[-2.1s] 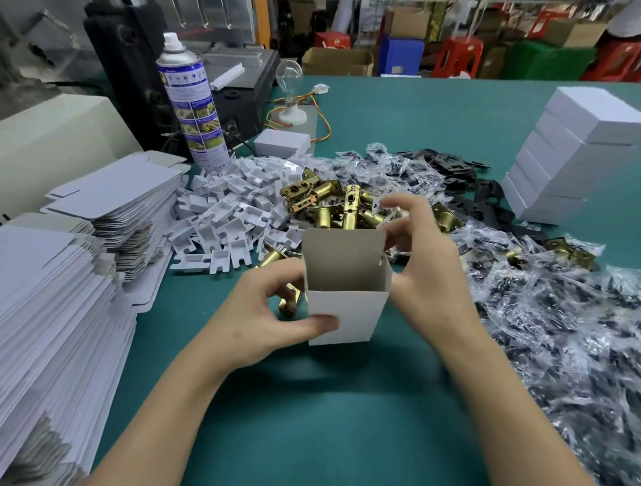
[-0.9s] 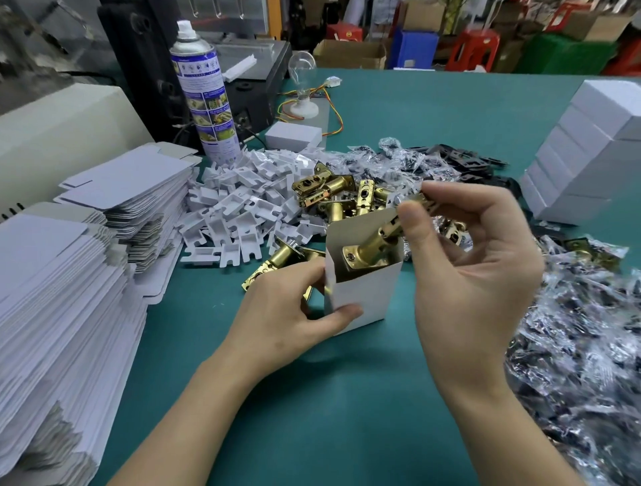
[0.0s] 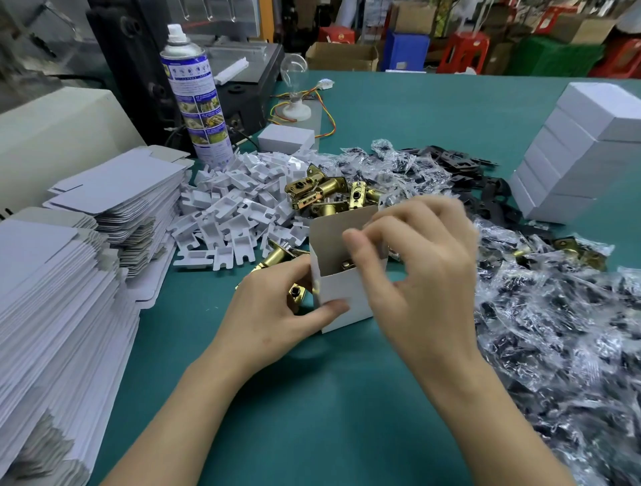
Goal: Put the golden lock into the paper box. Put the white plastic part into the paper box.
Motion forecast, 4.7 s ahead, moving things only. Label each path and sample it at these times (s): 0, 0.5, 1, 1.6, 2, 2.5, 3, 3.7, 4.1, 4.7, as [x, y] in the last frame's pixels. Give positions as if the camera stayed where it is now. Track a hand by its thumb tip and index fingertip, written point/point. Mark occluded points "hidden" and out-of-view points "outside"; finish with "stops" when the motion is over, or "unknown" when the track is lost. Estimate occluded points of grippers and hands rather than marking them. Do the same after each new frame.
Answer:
small white paper box: [340, 279] [357, 290] [358, 290] [350, 285] [353, 289] [358, 290] [346, 270] [344, 285] [343, 282] [359, 274]
white plastic part: hidden hidden hidden hidden hidden [260, 183] [350, 136] [352, 262] hidden hidden
left hand: [344, 299]/[327, 282] [343, 312]/[333, 293] [344, 315]/[336, 291] [338, 314]/[337, 291] [336, 314]/[334, 291] [339, 318]/[337, 296] [338, 282]/[329, 266] [343, 297]/[338, 266] [339, 295]/[336, 268] [344, 296]/[342, 264]
right hand: [359, 227]/[366, 248] [425, 276]/[428, 264] [425, 228]/[433, 206] [280, 216]/[270, 207] [259, 229]/[257, 220] [272, 188]/[270, 182] [372, 133]/[353, 114] [357, 254]/[345, 250] [354, 256]/[339, 249] [463, 174]/[467, 182]

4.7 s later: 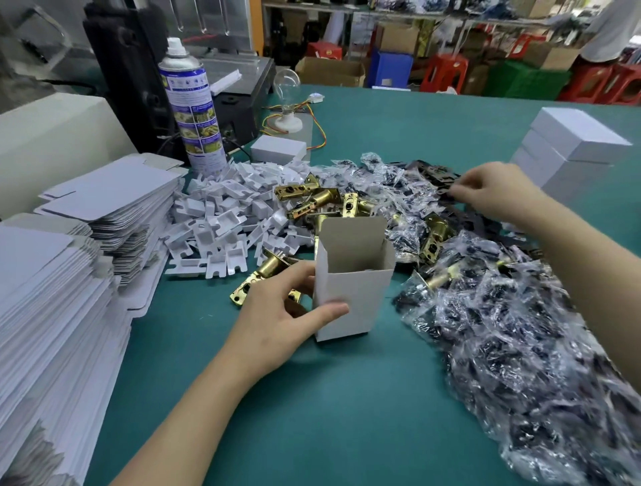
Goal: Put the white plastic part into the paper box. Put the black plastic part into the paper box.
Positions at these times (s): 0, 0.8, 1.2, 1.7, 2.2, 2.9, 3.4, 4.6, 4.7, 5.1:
small white paper box: [354, 282] [357, 287] [357, 287] [355, 287] [354, 287] [351, 297] [350, 298] [348, 290] stops
black plastic plate: hidden [457, 198] [422, 162] [393, 176] [395, 200] [360, 263] [352, 271] hidden hidden hidden
left hand: [340, 303]/[337, 272] [341, 308]/[341, 274] [342, 307]/[342, 277] [341, 306]/[340, 282] [341, 307]/[341, 282] [340, 315]/[343, 278] stops
right hand: [448, 188]/[452, 195] [454, 208]/[445, 197] [434, 158]/[421, 151] [419, 212]/[384, 169] [399, 220]/[380, 197] [370, 266]/[366, 256] [360, 273]/[353, 262] [370, 249]/[359, 246] [408, 211]/[409, 218] [401, 265]/[404, 241]

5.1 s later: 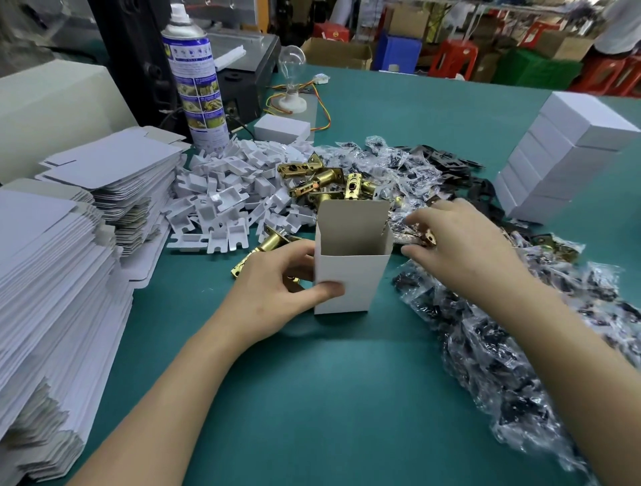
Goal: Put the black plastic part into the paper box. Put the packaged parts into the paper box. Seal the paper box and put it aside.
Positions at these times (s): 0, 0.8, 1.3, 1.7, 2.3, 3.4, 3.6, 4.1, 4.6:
small clear bag of dark screws: hidden [421, 149] [343, 219] [338, 243] hidden hidden hidden hidden hidden
left hand: [338, 287]/[337, 255] [337, 285]/[337, 256] [337, 288]/[339, 255] [339, 289]/[339, 255] [332, 256]/[326, 216] [332, 250]/[326, 244] [329, 252]/[328, 248] [327, 253]/[333, 240] [330, 246]/[332, 227]
right hand: [402, 246]/[406, 222] [429, 154]/[425, 143] [359, 210]/[355, 204] [350, 236]/[339, 228] [420, 214]/[412, 211] [373, 246]/[366, 225] [376, 250]/[373, 229] [385, 247]/[369, 246] [362, 239]/[351, 230]

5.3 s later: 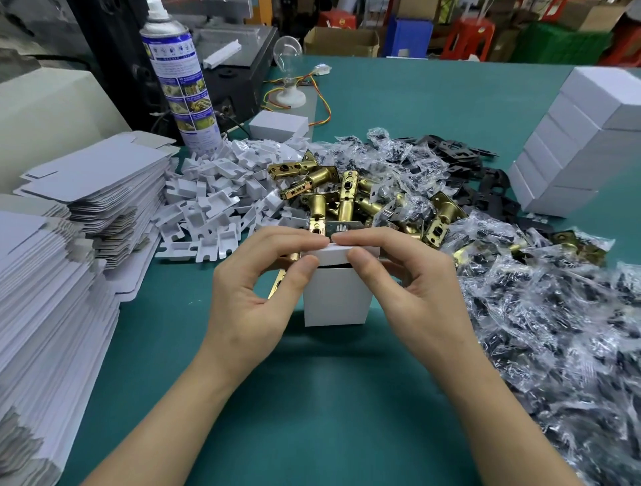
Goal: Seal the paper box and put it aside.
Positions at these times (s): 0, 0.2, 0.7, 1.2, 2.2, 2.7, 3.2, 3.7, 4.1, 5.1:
small white paper box: [337, 286] [337, 286] [336, 287] [337, 289] [337, 286] [335, 286] [307, 256] [308, 118] [275, 105] [273, 112]
left hand: [309, 255]/[322, 241] [309, 256]/[323, 243] [310, 261]/[324, 248] [315, 263]/[324, 245] [316, 267]/[326, 248] [317, 262]/[328, 249] [287, 239]/[277, 212] [258, 225]/[259, 206] [303, 253]/[312, 227] [305, 253]/[318, 240]
right hand: [354, 251]/[337, 239] [354, 254]/[335, 238] [358, 259]/[340, 241] [356, 264]/[342, 237] [355, 266]/[352, 258] [353, 266]/[350, 263] [283, 321]/[327, 234] [309, 141]/[331, 110] [284, 117]/[293, 95] [246, 91]/[249, 75]

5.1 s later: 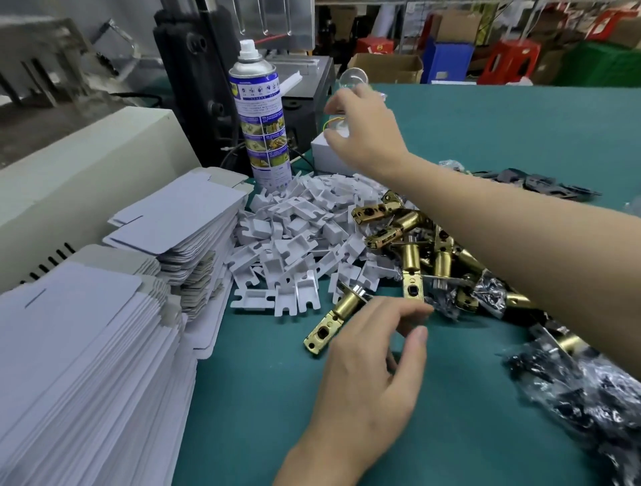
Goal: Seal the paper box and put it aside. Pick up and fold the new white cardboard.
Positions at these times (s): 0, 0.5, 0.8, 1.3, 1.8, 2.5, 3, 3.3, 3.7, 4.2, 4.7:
white cardboard box blank: [175, 211] [175, 211] [175, 211] [175, 211] [164, 206] [405, 185] [543, 364] [519, 416] [503, 432] [475, 372] [469, 366]
left hand: [421, 326]/[437, 311] [366, 313]/[361, 302] [350, 317]/[343, 290] [301, 232]/[279, 206] [210, 222]/[228, 193] [359, 199]/[359, 182] [488, 362]/[493, 298] [437, 330]/[430, 284] [417, 323]/[416, 363] [429, 319]/[443, 318] [417, 324]/[436, 312]
right hand: [329, 129]/[332, 111] [320, 237]/[309, 225] [402, 319]/[399, 309] [396, 341]/[402, 333] [390, 348]/[394, 335] [416, 337]/[421, 275] [568, 317]/[426, 283] [561, 332]/[411, 328] unknown

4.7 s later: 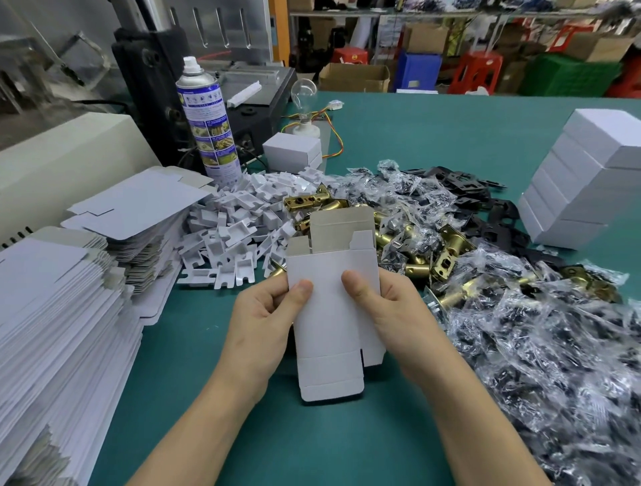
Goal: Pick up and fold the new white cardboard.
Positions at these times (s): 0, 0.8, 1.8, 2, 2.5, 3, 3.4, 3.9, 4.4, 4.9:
white cardboard box blank: [332, 303] [329, 299] [339, 347] [338, 348] [315, 345] [311, 349] [311, 350] [328, 363] [324, 357] [328, 312]
left hand: [307, 279]/[324, 271] [312, 283]/[292, 225] [319, 291]/[326, 279] [318, 290]/[326, 284] [309, 283]/[321, 270] [310, 279]/[315, 269] [297, 265]/[305, 275] [319, 284]/[318, 277] [313, 278]/[319, 265] [373, 340]/[321, 246]
right hand: [348, 271]/[330, 275] [344, 263]/[351, 227] [348, 263]/[365, 298] [378, 244]/[350, 277] [352, 282]/[347, 257] [347, 269]/[324, 276] [335, 278]/[322, 278] [352, 269]/[339, 280] [344, 278]/[343, 290] [352, 263]/[355, 274]

